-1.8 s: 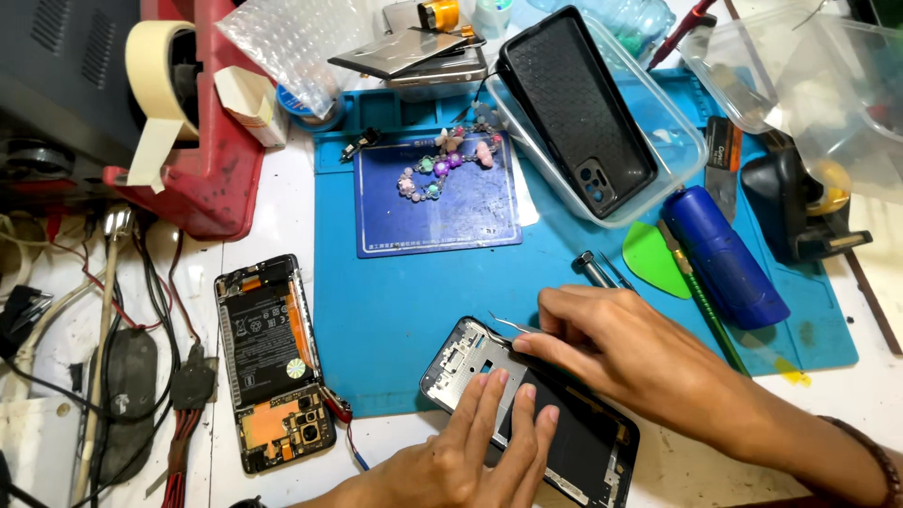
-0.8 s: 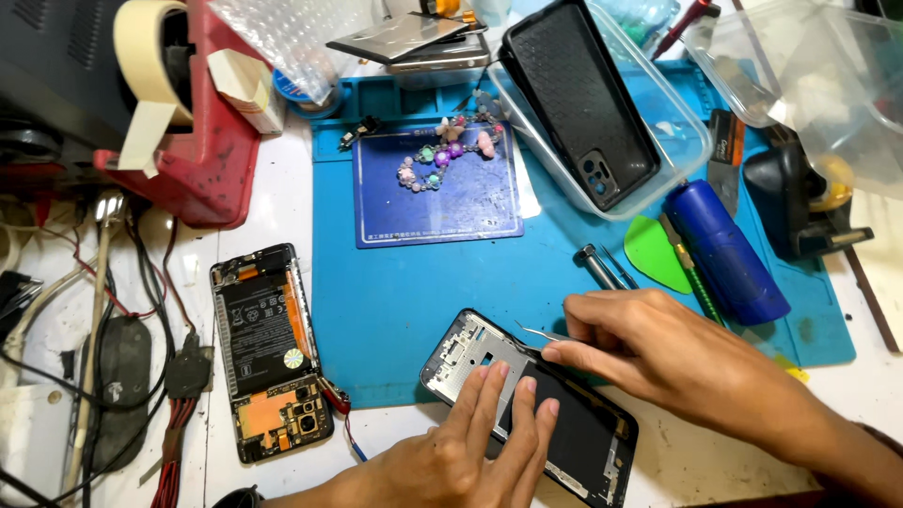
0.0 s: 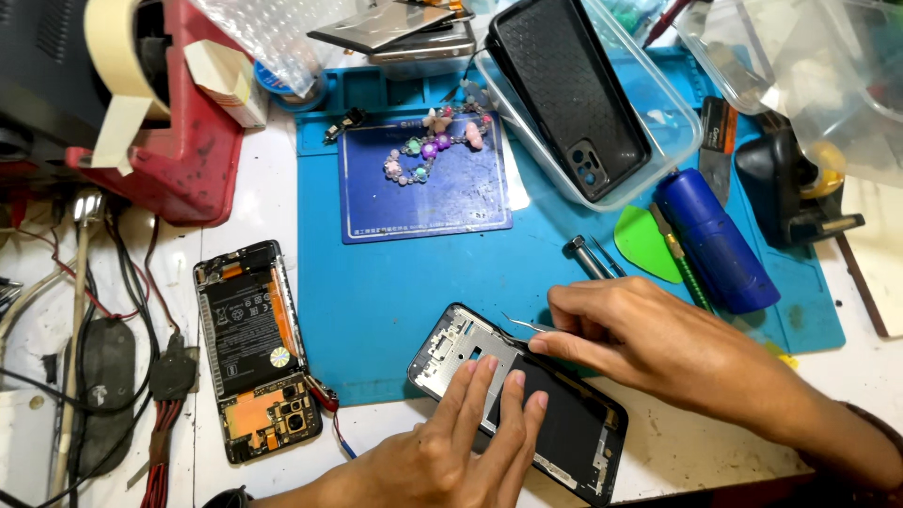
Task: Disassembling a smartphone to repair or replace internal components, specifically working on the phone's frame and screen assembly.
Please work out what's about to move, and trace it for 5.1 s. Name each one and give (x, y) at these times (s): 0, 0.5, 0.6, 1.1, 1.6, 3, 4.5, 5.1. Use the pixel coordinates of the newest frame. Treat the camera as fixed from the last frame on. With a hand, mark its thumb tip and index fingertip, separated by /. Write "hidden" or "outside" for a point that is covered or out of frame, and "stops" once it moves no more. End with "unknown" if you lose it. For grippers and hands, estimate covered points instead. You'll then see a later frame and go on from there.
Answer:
curved metal tweezers: (567, 334) (579, 339) (582, 342) (591, 347) (570, 332) (589, 344) (607, 350) (607, 361)
right hand: (531, 346)/(585, 354) (543, 353)/(600, 358) (549, 356)/(608, 358) (556, 357)/(590, 369) (533, 339)/(581, 356) (554, 356)/(605, 367) (571, 367)/(622, 370) (574, 374)/(611, 379)

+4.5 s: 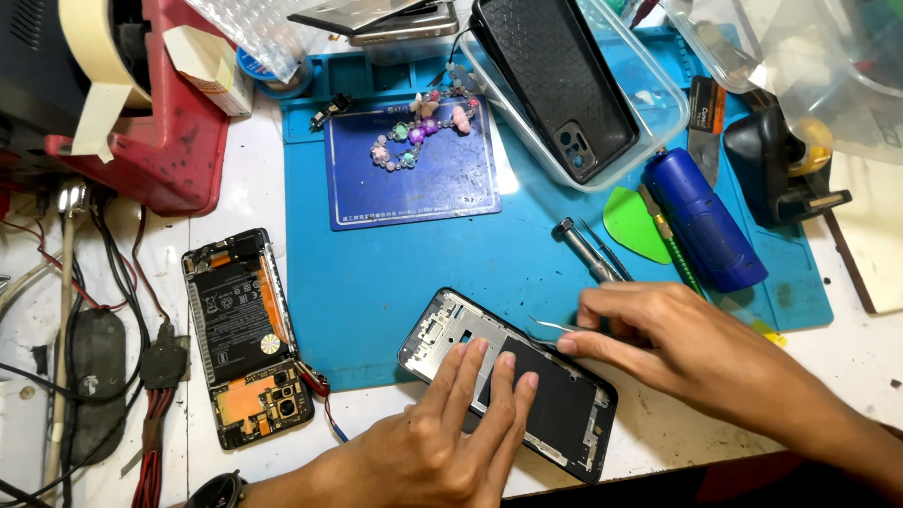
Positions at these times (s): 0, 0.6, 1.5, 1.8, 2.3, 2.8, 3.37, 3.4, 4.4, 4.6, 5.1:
curved metal tweezers: (597, 334) (597, 345) (594, 336) (581, 324) (623, 349) (635, 361) (640, 363) (632, 359) (635, 379) (606, 356) (607, 349)
right hand: (562, 351)/(613, 354) (564, 359)/(601, 363) (565, 352)/(611, 358) (544, 337)/(593, 342) (586, 364)/(610, 373) (598, 374)/(625, 386) (598, 374)/(624, 384) (593, 371)/(620, 383) (609, 389)/(632, 388) (572, 363)/(600, 366) (574, 358)/(602, 364)

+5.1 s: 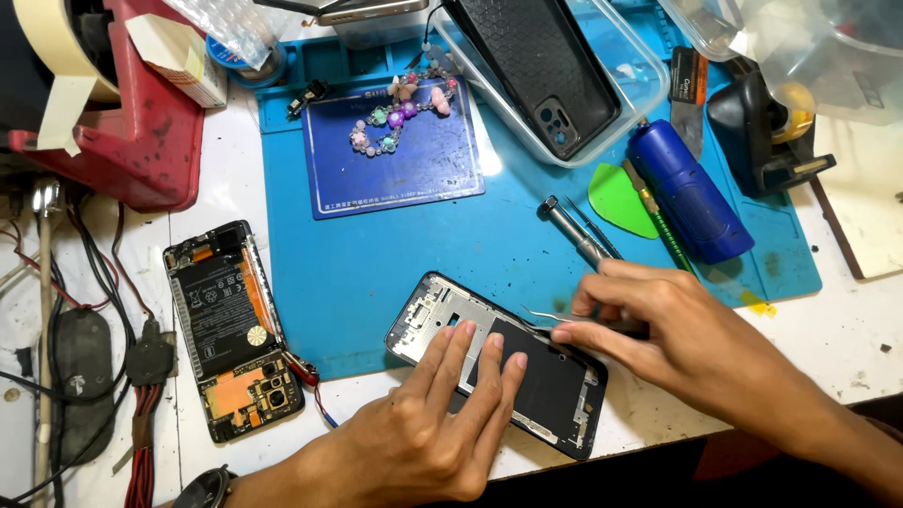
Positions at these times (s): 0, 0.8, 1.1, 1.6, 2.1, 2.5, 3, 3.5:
curved metal tweezers: (593, 325) (588, 314) (584, 318) (629, 343) (616, 343) (554, 301) (545, 276) (549, 269)
right hand: (560, 335)/(589, 340) (545, 321)/(580, 340) (545, 324)/(579, 342) (597, 360)/(619, 368) (585, 355)/(616, 360) (516, 310)/(550, 312) (549, 298)/(533, 252) (592, 301)/(566, 290)

